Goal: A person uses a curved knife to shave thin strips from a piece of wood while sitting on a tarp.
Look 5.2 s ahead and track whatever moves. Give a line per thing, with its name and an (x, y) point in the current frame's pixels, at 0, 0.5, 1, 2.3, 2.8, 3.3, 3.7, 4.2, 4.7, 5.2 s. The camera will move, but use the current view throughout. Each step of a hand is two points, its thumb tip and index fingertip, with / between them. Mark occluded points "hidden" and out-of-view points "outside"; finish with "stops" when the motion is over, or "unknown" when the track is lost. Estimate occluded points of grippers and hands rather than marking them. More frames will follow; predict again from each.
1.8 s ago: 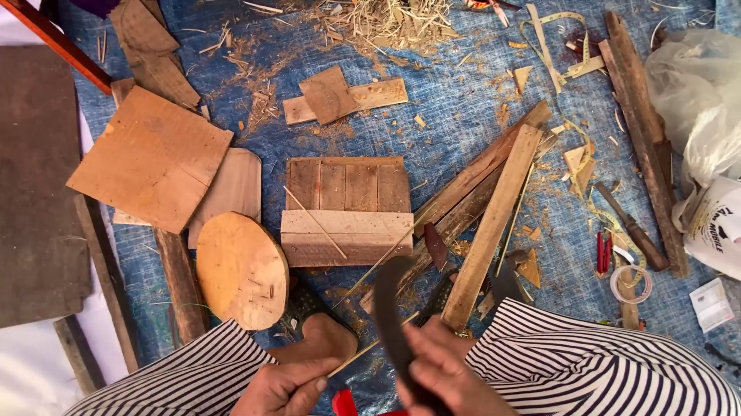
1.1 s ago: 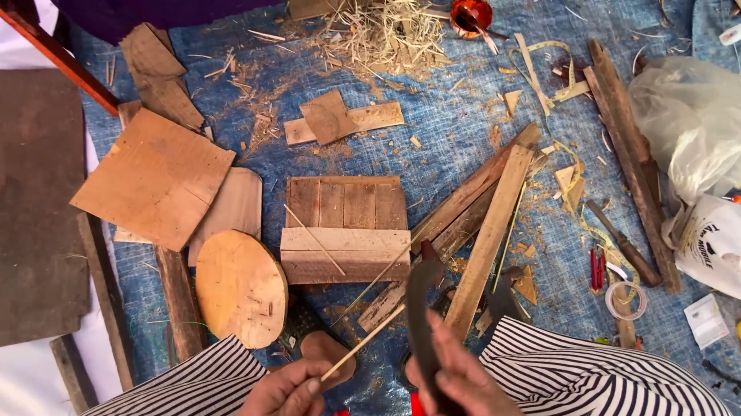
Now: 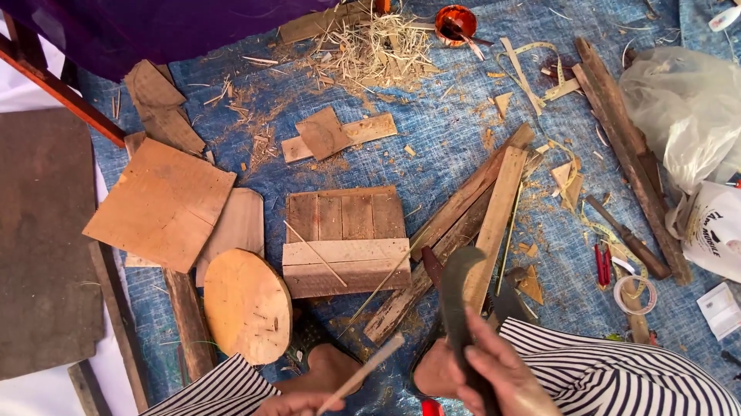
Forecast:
dark curved knife: (456, 326) (421, 344) (404, 351) (394, 359) (356, 390) (357, 390) (351, 389) (397, 359) (423, 343) (378, 365)
thin wooden stick: (359, 376) (374, 392) (356, 377) (378, 377) (378, 361) (382, 363) (379, 367) (348, 377) (362, 370) (372, 374)
left hand: outside/(333, 393) outside (305, 378)/(332, 371) (334, 412)/(359, 407) (329, 406)/(355, 399) (329, 406)/(352, 404) (328, 410)/(347, 412) (316, 409)/(338, 399) (318, 407)/(336, 399) (330, 407)/(350, 406)
right hand: (445, 368)/(421, 316) (446, 381)/(427, 339) (426, 386)/(402, 342) (413, 401)/(393, 364) (405, 404)/(389, 367) outside/(378, 372) outside/(362, 382) (420, 398)/(403, 337) (435, 377)/(422, 319) (401, 411)/(380, 360)

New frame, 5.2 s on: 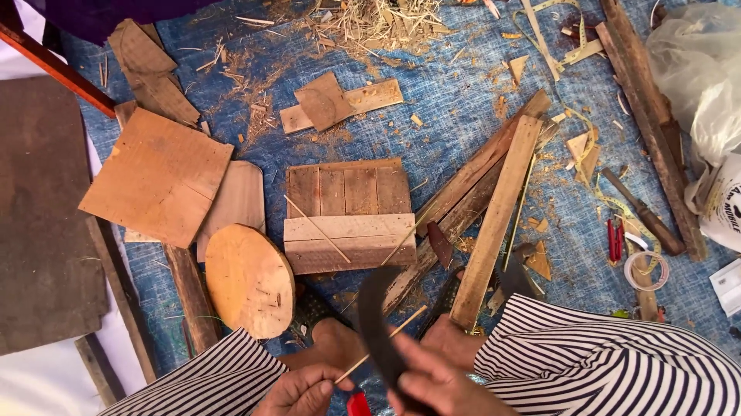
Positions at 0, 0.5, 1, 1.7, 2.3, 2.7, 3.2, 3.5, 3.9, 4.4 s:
dark curved knife: (379, 344) (439, 314) (365, 351) (381, 342) (443, 318) (350, 364) (334, 374) (380, 347) (371, 348) (346, 373)
thin wooden stick: (373, 352) (362, 357) (372, 346) (371, 350) (355, 344) (375, 346) (386, 350) (372, 351) (369, 356) (371, 343)
left hand: (331, 386)/(351, 384) (313, 393)/(330, 389) (326, 390)/(342, 381) (328, 388)/(350, 379) (313, 388)/(330, 374) (338, 388)/(353, 377) (343, 390)/(349, 398) (332, 391)/(348, 373) (329, 393)/(346, 374) (331, 382)/(343, 371)
right hand: (403, 390)/(381, 339) (448, 338)/(428, 288) (399, 390)/(377, 340) (409, 385)/(389, 341) (448, 342)/(435, 285) (392, 403)/(375, 350) outside/(360, 349) (402, 386)/(384, 332) (404, 397)/(384, 340) (388, 412)/(375, 349)

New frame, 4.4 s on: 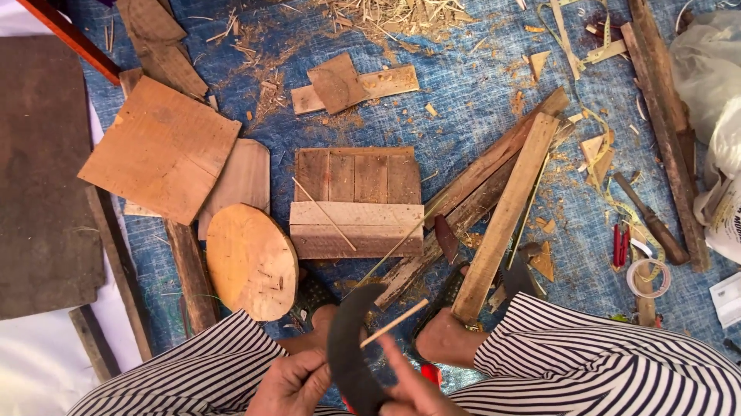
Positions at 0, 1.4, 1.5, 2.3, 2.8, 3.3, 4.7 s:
dark curved knife: (348, 364) (390, 344) (443, 322) (390, 346) (398, 343) (384, 351) (380, 356)
thin wooden stick: (375, 335) (373, 350) (364, 346) (371, 351) (361, 341) (329, 314) (381, 350)
left hand: (333, 372)/(345, 361) (330, 385)/(346, 366) (312, 386)/(326, 368) (321, 388)/(333, 370) (303, 358)/(315, 342) (341, 322)/(357, 326) (333, 375)/(333, 403)
right hand: (390, 405)/(378, 341) (417, 385)/(400, 332) (447, 350)/(436, 297) (416, 373)/(400, 329) (417, 374)/(389, 328) (406, 393)/(387, 325) (403, 397)/(382, 348)

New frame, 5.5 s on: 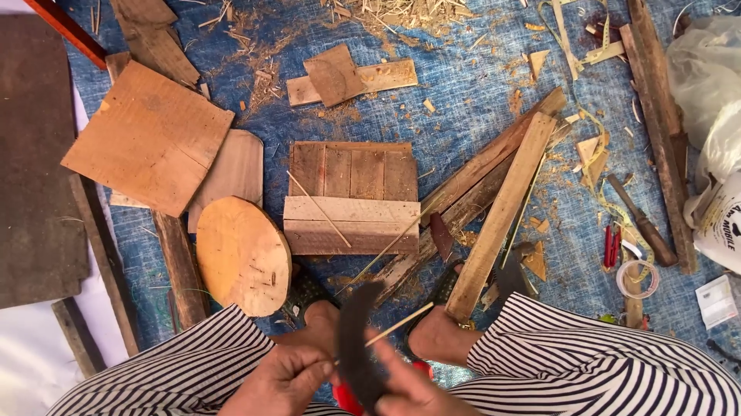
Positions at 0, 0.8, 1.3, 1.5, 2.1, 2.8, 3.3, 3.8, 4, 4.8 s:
dark curved knife: (355, 358) (360, 346) (350, 353) (377, 331) (402, 329) (355, 360) (418, 325) (363, 351) (360, 358) (417, 330)
thin wooden stick: (379, 337) (369, 332) (375, 330) (364, 336) (364, 344) (385, 340) (362, 354) (376, 334) (379, 336) (368, 349)
left hand: (328, 368)/(336, 383) (326, 376)/(340, 372) (326, 368)/(339, 370) (319, 372)/(338, 363) (316, 378)/(335, 380) (328, 376)/(351, 372) (314, 380)/(342, 367) (352, 372)/(359, 373) (358, 366)/(362, 379) (326, 383)/(337, 386)
right hand: (386, 404)/(370, 330) (388, 387)/(360, 344) (380, 393)/(365, 324) (400, 366)/(380, 321) (421, 360)/(402, 314) (387, 399)/(364, 345) (432, 341)/(423, 293) (395, 386)/(378, 336) (387, 403)/(367, 341) (432, 353)/(414, 312)

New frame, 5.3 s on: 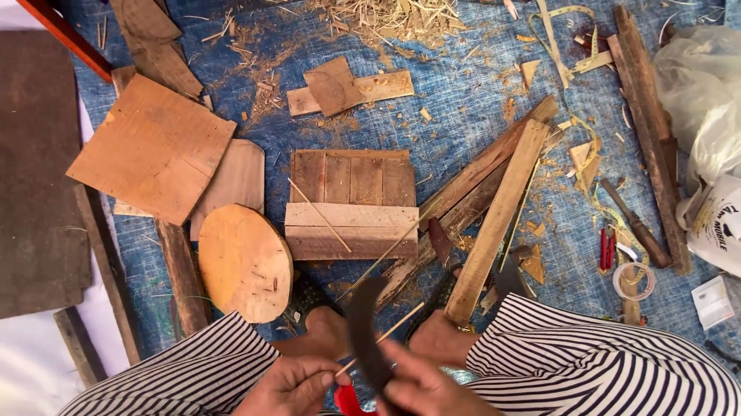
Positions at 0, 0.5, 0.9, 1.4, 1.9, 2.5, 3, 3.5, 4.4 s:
dark curved knife: (366, 350) (413, 338) (390, 344) (376, 346) (378, 355) (394, 342) (410, 335) (413, 336) (373, 356)
thin wooden stick: (376, 342) (316, 301) (332, 334) (388, 329) (389, 342) (362, 341) (361, 348) (358, 344) (374, 340)
left hand: (329, 380)/(342, 388) (326, 337)/(336, 335) (349, 332)/(357, 320) (350, 368)/(344, 384) (344, 379)/(349, 386) (321, 376)/(334, 375) (317, 382)/(331, 380) (310, 382)/(331, 369) (326, 379)/(346, 370)
right hand: (398, 393)/(373, 337) (424, 371)/(400, 314) (408, 375)/(382, 330) (399, 393)/(381, 330) (395, 397)/(378, 339) (408, 365)/(406, 304) (422, 361)/(403, 307) (424, 361)/(415, 297) (401, 388)/(385, 330)

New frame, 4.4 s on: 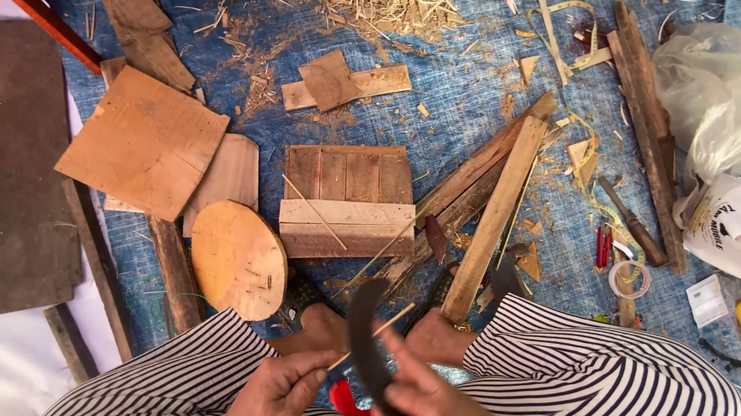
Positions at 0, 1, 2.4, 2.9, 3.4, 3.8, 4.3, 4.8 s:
dark curved knife: (366, 355) (404, 338) (358, 358) (430, 329) (372, 351) (351, 362) (370, 355) (341, 372)
thin wooden stick: (367, 339) (356, 343) (373, 334) (361, 339) (360, 363) (367, 347) (347, 368) (362, 360)
left hand: (319, 379)/(340, 369) (317, 383)/(335, 362) (321, 379)/(337, 366) (316, 376)/(332, 365) (365, 372)/(372, 380) (345, 379)/(358, 377) (345, 384)/(362, 368) (347, 384)/(362, 385)
right hand: (394, 386)/(378, 328) (420, 370)/(404, 306) (387, 394)/(373, 330) (439, 352)/(422, 288) (395, 390)/(372, 327) (375, 406)/(367, 332) (387, 402)/(382, 332) (371, 409)/(367, 344)

